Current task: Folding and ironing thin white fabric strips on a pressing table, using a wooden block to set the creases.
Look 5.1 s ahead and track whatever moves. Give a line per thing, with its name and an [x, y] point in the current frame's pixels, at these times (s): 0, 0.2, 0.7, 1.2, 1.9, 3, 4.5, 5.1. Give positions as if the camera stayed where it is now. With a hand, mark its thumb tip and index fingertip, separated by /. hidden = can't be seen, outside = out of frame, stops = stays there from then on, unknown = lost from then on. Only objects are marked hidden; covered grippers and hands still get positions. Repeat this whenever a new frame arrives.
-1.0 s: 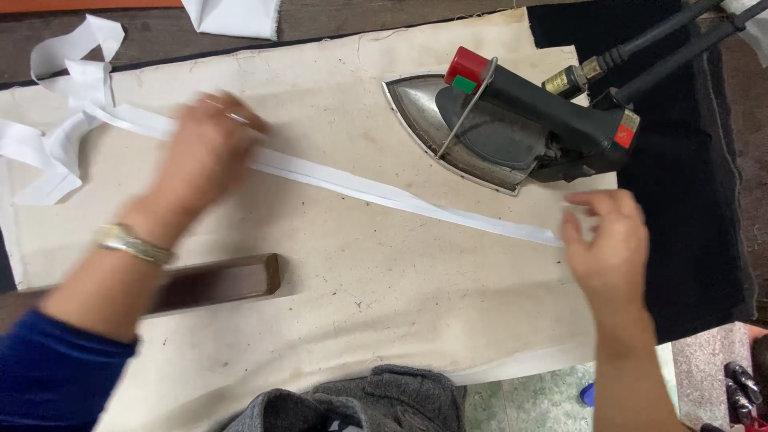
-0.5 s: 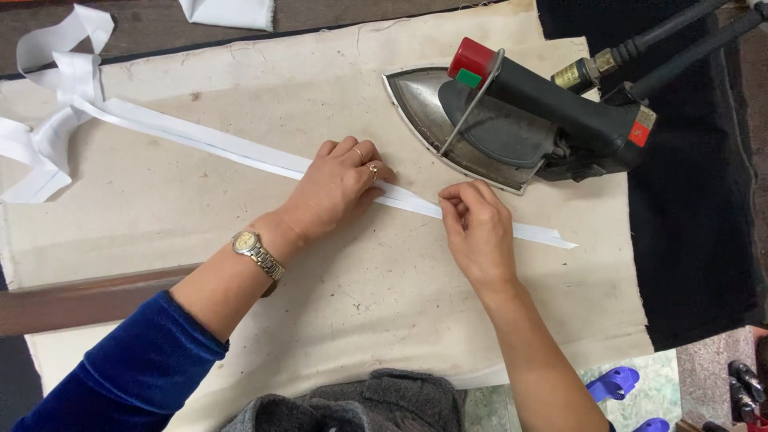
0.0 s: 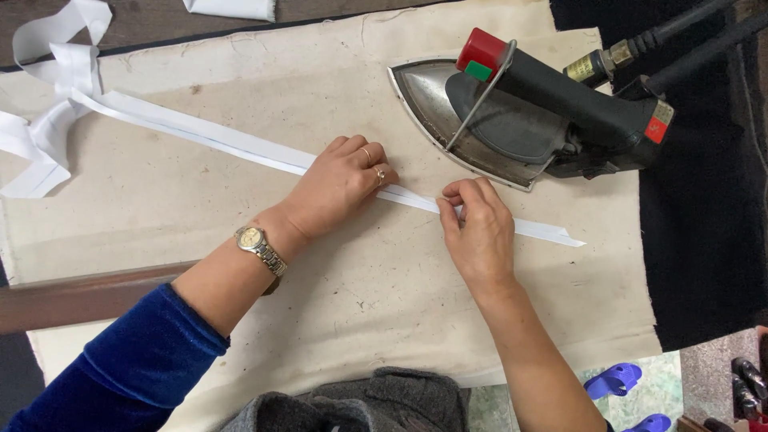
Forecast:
steam iron with black handle and red cap: [526, 118] [526, 118] [526, 118] [526, 118] [526, 118] [509, 119] [531, 185] [533, 186]
long thin white fabric strip: [304, 163] [304, 163] [306, 163] [307, 162] [305, 164] [299, 165] [270, 155] [270, 156]
left hand: [384, 182]/[384, 181] [385, 193]/[382, 189] [388, 195]/[381, 192] [386, 197]/[383, 193] [384, 224]/[389, 203] [378, 227]/[395, 191] [353, 181]/[363, 166] [346, 182]/[354, 179]
right hand: [445, 202]/[447, 197] [444, 203]/[447, 196] [449, 215]/[441, 206] [448, 227]/[435, 211] [448, 227]/[435, 209] [497, 104]/[512, 105] [527, 191]/[554, 191] [524, 191]/[551, 191]

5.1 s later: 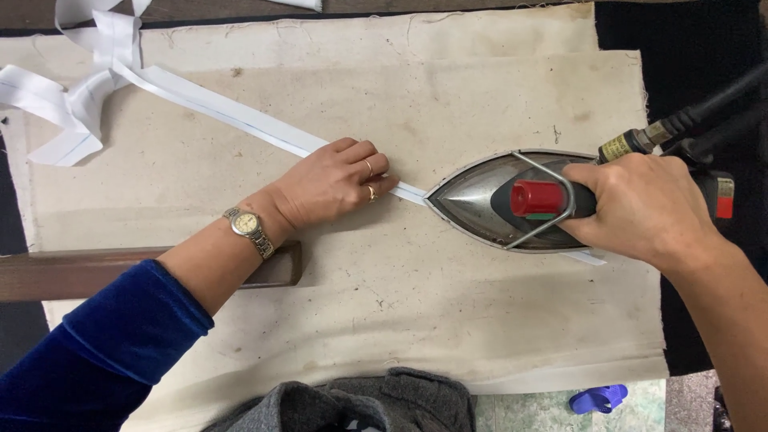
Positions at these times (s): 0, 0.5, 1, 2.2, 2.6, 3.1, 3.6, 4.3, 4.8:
steam iron with black handle and red cap: [566, 200] [562, 199] [542, 194] [539, 194] [524, 190] [519, 189] [517, 187] [502, 182] [502, 181]
long thin white fabric strip: [310, 146] [306, 146] [307, 145] [293, 137] [291, 138] [277, 129] [274, 129] [262, 122] [261, 124]
left hand: [382, 180]/[390, 177] [384, 181]/[388, 179] [384, 181]/[388, 179] [363, 169]/[368, 170] [360, 171]/[368, 170] [335, 156]/[358, 152] [341, 158]/[348, 157] [320, 153]/[339, 150] [324, 154]/[333, 152]
right hand: [558, 205]/[585, 207] [555, 205]/[577, 203] [532, 200]/[553, 194] [528, 197]/[547, 196] [511, 195]/[528, 185] [508, 193]/[526, 193] [504, 193]/[522, 188] [486, 187]/[506, 181] [481, 183]/[506, 180]

